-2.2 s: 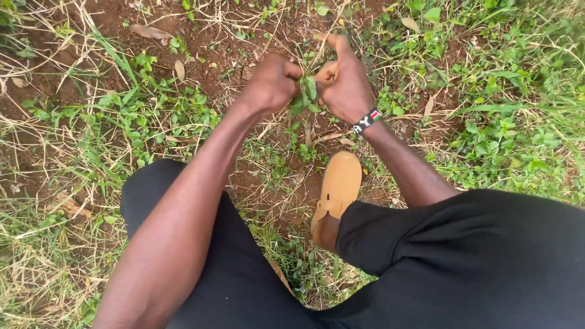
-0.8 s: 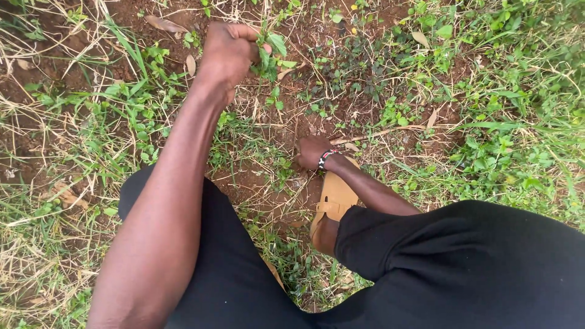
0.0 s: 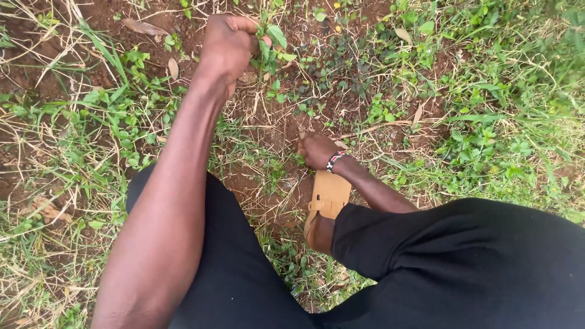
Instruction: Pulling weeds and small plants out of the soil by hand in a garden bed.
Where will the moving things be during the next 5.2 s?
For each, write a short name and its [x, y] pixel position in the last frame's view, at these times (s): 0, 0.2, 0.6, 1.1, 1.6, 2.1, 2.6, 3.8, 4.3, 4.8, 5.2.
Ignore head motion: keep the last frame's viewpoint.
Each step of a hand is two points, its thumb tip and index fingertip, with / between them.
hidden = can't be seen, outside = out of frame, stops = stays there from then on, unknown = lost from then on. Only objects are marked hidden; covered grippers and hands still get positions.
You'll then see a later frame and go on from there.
bunch of leafy weeds with a long dry stalk: [267, 49] [263, 45] [258, 43] [264, 42] [313, 46] [314, 105] [310, 87] [328, 48] [315, 45] [281, 25] [282, 33]
left hand: [253, 44]/[267, 37] [248, 39]/[260, 31] [242, 41]/[255, 32] [249, 43]/[262, 36] [300, 43]/[317, 39] [305, 100]/[320, 98] [316, 74]/[319, 80] [334, 24]/[341, 25] [320, 22]/[326, 21] outside [283, 6]/[288, 8]
right hand: [307, 152]/[307, 153] [309, 159]/[316, 159] [301, 163]/[307, 159] [306, 165]/[309, 163] [339, 111]/[339, 117] [319, 82]/[330, 71] [327, 89]/[320, 73] [383, 138]/[380, 136] [385, 143]/[383, 142] [335, 153]/[334, 152] [327, 171]/[334, 152]

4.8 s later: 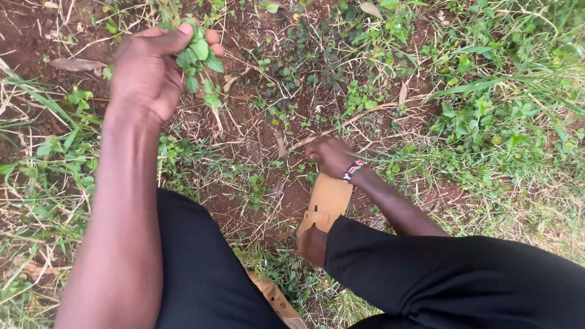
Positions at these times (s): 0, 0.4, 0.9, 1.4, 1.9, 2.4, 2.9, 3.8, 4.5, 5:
bunch of leafy weeds with a long dry stalk: [198, 57] [199, 67] [195, 64] [189, 66] [277, 121] [255, 105] [148, 85] [170, 83] [238, 97] [279, 123]
left hand: [183, 23]/[194, 24] [189, 39]/[198, 38] [186, 39]/[194, 36] [176, 42]/[185, 40] [283, 112]/[289, 114] [261, 95]/[271, 97] [136, 52]/[143, 48] [167, 61]/[179, 54] [241, 87]/[249, 89] [284, 122]/[285, 125]
right hand: [311, 158]/[310, 156] [307, 177]/[311, 155] [303, 165]/[298, 159] [294, 131]/[301, 135] [308, 116]/[308, 112] [300, 122]/[299, 119] [301, 170]/[299, 167] [311, 168]/[312, 164] [283, 87]/[281, 87] [293, 105]/[293, 103]

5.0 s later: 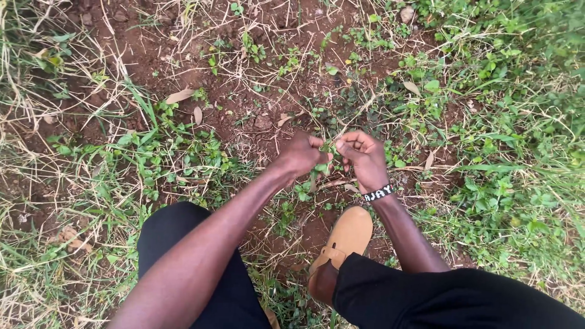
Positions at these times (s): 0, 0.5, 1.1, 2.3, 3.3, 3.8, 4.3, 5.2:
bunch of leafy weeds with a long dry stalk: [324, 155] [321, 150] [237, 84] [278, 102] [208, 119] [198, 115] [194, 109] [190, 107]
left hand: [330, 155]/[330, 158] [319, 150]/[325, 151] [234, 62]/[240, 62] [282, 93]/[281, 91] [207, 98]/[216, 90] [198, 96]/[207, 89] [191, 87]/[201, 79] [188, 86]/[200, 86]
right hand: [340, 144]/[341, 142] [335, 152]/[330, 146] [348, 87]/[338, 92] [300, 79]/[305, 75] [316, 59]/[311, 54] [320, 57]/[313, 60] [292, 44]/[287, 40] [270, 108]/[274, 123]

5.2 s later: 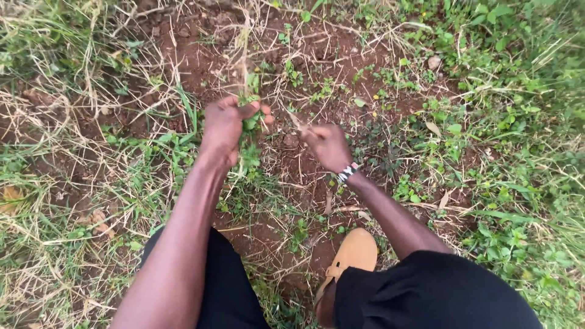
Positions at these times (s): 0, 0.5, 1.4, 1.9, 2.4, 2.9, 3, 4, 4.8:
bunch of leafy weeds with a long dry stalk: [250, 119] [275, 121] [233, 103] [98, 21] hidden hidden hidden hidden hidden
left hand: [253, 102]/[261, 103] [273, 113]/[288, 110] [231, 106]/[233, 99] [103, 28]/[121, 29] [136, 48]/[143, 48] [202, 74]/[215, 76] [209, 78]/[219, 82] [264, 97]/[264, 102] [296, 135]/[298, 129]
right hand: [306, 132]/[308, 145] [343, 101]/[336, 109] [302, 139]/[298, 134] [307, 142]/[301, 138] [296, 153]/[294, 149] [289, 176]/[288, 175] [286, 184]/[284, 183] [273, 205]/[284, 208] [292, 185]/[290, 194]

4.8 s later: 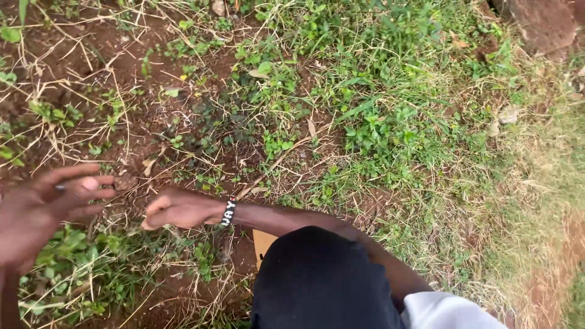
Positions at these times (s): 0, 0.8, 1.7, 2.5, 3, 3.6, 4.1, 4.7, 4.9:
thin dry grass stems: [142, 227] [137, 186] [33, 171] [34, 178] outside outside outside outside outside
small green leafy weed: [203, 259] [203, 259] [203, 259] [203, 259] [203, 259] [203, 259] [206, 256] [212, 203] [226, 199]
left hand: [87, 183]/[91, 167] [107, 208]/[111, 210] [15, 152]/[34, 148] [32, 163]/[46, 159] outside outside outside outside outside
right hand: [146, 225]/[153, 233] [165, 182]/[193, 185] [167, 200]/[168, 192] [175, 191]/[170, 162] [203, 177]/[204, 166] [209, 210]/[209, 203] [223, 243]/[213, 248] [214, 196]/[216, 213] [226, 201]/[233, 212]

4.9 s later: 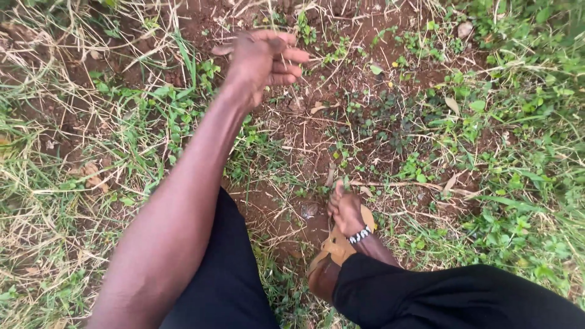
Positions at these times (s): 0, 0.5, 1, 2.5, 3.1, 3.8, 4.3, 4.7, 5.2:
thin dry grass stems: [277, 46] [302, 45] [295, 52] [162, 13] [173, 31] [175, 27] [148, 14] [249, 48] [255, 58]
small green leafy weed: [342, 184] [405, 30] [329, 67] [199, 66] [209, 76] [219, 83] [206, 79] [275, 106] [270, 114]
left hand: [277, 39]/[294, 38] [300, 51]/[317, 56] [305, 60]/[318, 66] [179, 23]/[193, 20] [192, 34]/[206, 33] [209, 38]/[221, 37] [186, 30]/[203, 30] [271, 69]/[280, 71] [269, 86]/[279, 87]
right hand: [340, 185]/[339, 197] [407, 36]/[380, 38] [328, 71]/[313, 43] [305, 90]/[303, 63] [326, 42]/[319, 31] [337, 52]/[343, 52] [324, 49]/[334, 56] [321, 62]/[314, 43] [291, 111]/[284, 97]

